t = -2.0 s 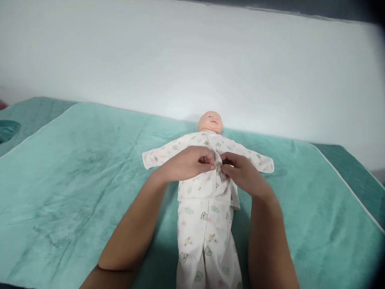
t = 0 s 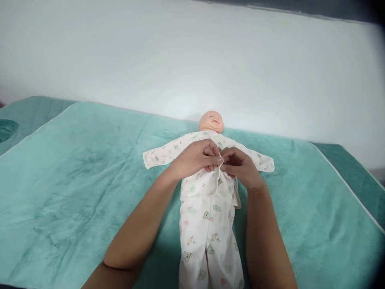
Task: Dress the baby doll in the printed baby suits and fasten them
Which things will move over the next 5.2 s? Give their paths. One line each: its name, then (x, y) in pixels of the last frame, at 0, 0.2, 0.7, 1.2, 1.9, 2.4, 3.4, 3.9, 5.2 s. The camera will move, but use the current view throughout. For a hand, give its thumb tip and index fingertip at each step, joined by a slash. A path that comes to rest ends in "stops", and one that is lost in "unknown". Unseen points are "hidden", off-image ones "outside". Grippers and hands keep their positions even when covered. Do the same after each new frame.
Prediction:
left hand: (224, 159)/(219, 157) (225, 159)/(220, 158) (216, 166)/(218, 159) (219, 164)/(219, 157) (217, 160)/(216, 158) (217, 162)/(214, 160) (218, 161)/(221, 161) (218, 165)/(217, 165) (195, 203)/(190, 195)
right hand: (221, 167)/(222, 160) (219, 166)/(223, 162) (219, 169)/(220, 162) (219, 166)/(221, 161) (219, 165)/(221, 163) (218, 164)/(219, 160) (215, 165)/(220, 162) (215, 163)/(220, 162) (227, 209)/(230, 198)

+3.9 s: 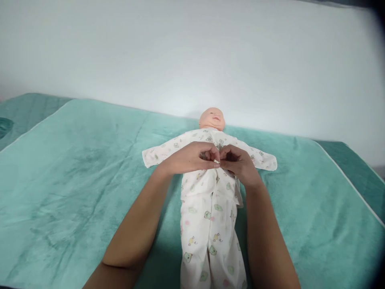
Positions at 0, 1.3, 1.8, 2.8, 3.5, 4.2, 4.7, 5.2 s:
white printed baby shirt: (212, 171) (213, 170) (221, 172) (219, 171) (214, 161) (214, 164) (213, 165) (225, 174)
left hand: (220, 164)/(219, 163) (196, 203)/(191, 195) (204, 200)/(207, 192) (162, 177)/(159, 170) (131, 154)/(134, 156) (138, 158)/(137, 153) (147, 160)/(146, 154) (192, 131)/(194, 125)
right hand: (217, 162)/(221, 160) (229, 209)/(232, 197) (239, 202)/(237, 204) (265, 186)/(258, 186) (283, 155)/(281, 161) (238, 190)/(239, 190) (234, 213)/(239, 220) (241, 213)/(239, 216)

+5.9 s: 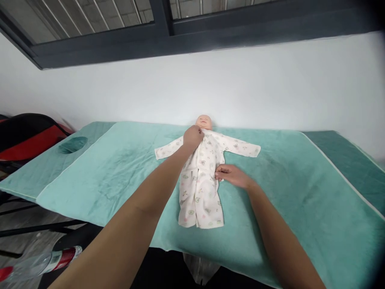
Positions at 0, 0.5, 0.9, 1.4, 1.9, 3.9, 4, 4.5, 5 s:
white printed baby shirt: (206, 152) (205, 152) (202, 151) (196, 152) stops
white baby suit with teal prints: (74, 271) (74, 271) (74, 271) (74, 271) (74, 271) hidden hidden (94, 276) (46, 244)
left hand: (200, 132)/(201, 132) (199, 133)/(202, 131) (190, 158)/(190, 149) (192, 224)/(194, 208) (184, 232)/(192, 223) unknown
right hand: (215, 174)/(216, 178) (216, 174)/(217, 178) (215, 171)/(218, 178) (205, 226)/(207, 220) (199, 246)/(197, 249) (219, 172)/(221, 167) (219, 172)/(221, 167) (222, 180)/(222, 175) (179, 199)/(184, 176)

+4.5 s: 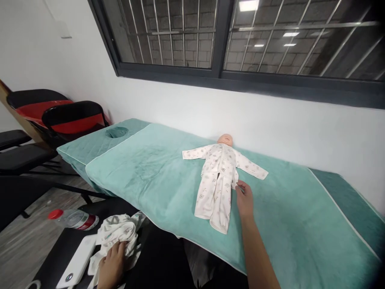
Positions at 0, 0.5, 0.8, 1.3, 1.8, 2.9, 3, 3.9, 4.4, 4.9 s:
white baby suit with teal prints: (116, 239) (126, 188) (204, 171) (261, 195) (273, 199) stops
left hand: (127, 255)/(128, 245) (138, 192)/(128, 189) (210, 181)/(210, 165) (204, 169)/(208, 168) (220, 146)/(224, 146) (220, 146)/(224, 145) (220, 147)/(224, 145) (220, 152)/(226, 153) (222, 159)/(224, 158) (224, 157)/(223, 160)
right hand: (238, 186)/(237, 183) (210, 187)/(217, 171) (204, 177)/(210, 159) (254, 193)/(259, 180) (223, 165)/(225, 160) (225, 146)/(226, 152) (228, 145)/(227, 152) (230, 153)/(230, 157) (227, 153)/(230, 160) (225, 161)/(229, 165)

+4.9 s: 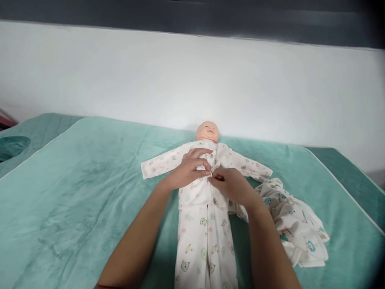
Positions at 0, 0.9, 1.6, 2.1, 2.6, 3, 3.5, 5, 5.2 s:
baby doll: (208, 132) (208, 132) (208, 132) (208, 132) (208, 132) (208, 132) (208, 132) (212, 135) (217, 136)
white printed baby shirt: (207, 176) (206, 175) (208, 173) (211, 169) (204, 168) (202, 161) (204, 155) (180, 178) (180, 180)
left hand: (211, 172)/(210, 176) (212, 169)/(213, 172) (216, 179)/(212, 173) (204, 165)/(204, 166) (174, 160)/(170, 155) (151, 163)/(150, 156) (180, 151)/(181, 149) (163, 156)/(168, 156) (160, 161)/(166, 160)
right hand: (212, 179)/(221, 186) (215, 171)/(217, 172) (220, 168)/(222, 165) (241, 162)/(242, 163) (251, 208)/(241, 191) (257, 203)/(257, 190) (234, 157)/(233, 162) (181, 159)/(183, 153) (185, 158)/(188, 152)

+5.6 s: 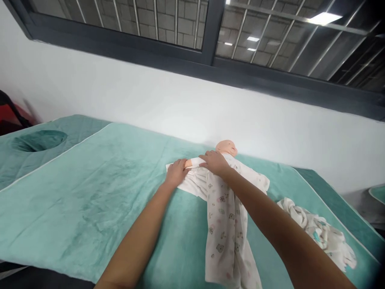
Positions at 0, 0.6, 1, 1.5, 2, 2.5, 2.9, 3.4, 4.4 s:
baby doll: (226, 150) (226, 150) (229, 151) (223, 149) (221, 151) (214, 146) (210, 145) (215, 151) (215, 151)
white printed baby shirt: (195, 182) (198, 180) (247, 185) (249, 184) (253, 186) (249, 186) (245, 184) (248, 188) (258, 188)
white printed baby pants: (227, 226) (227, 226) (227, 226) (227, 226) (227, 226) (227, 226) (227, 226) (227, 226) (219, 227)
left hand: (188, 168)/(188, 161) (186, 170)/(184, 165) (235, 168)/(234, 160) (238, 172)/(238, 160) (245, 175)/(244, 170) (239, 165)/(240, 163) (232, 163)/(235, 159) (217, 170)/(215, 165) (206, 183)/(201, 179)
right hand: (201, 164)/(201, 158) (248, 178)/(245, 168) (257, 180)/(259, 176) (260, 181)/(262, 184) (265, 179)/(267, 183) (269, 180)/(271, 184) (269, 179)/(271, 183) (261, 182)/(261, 174) (231, 190)/(234, 189)

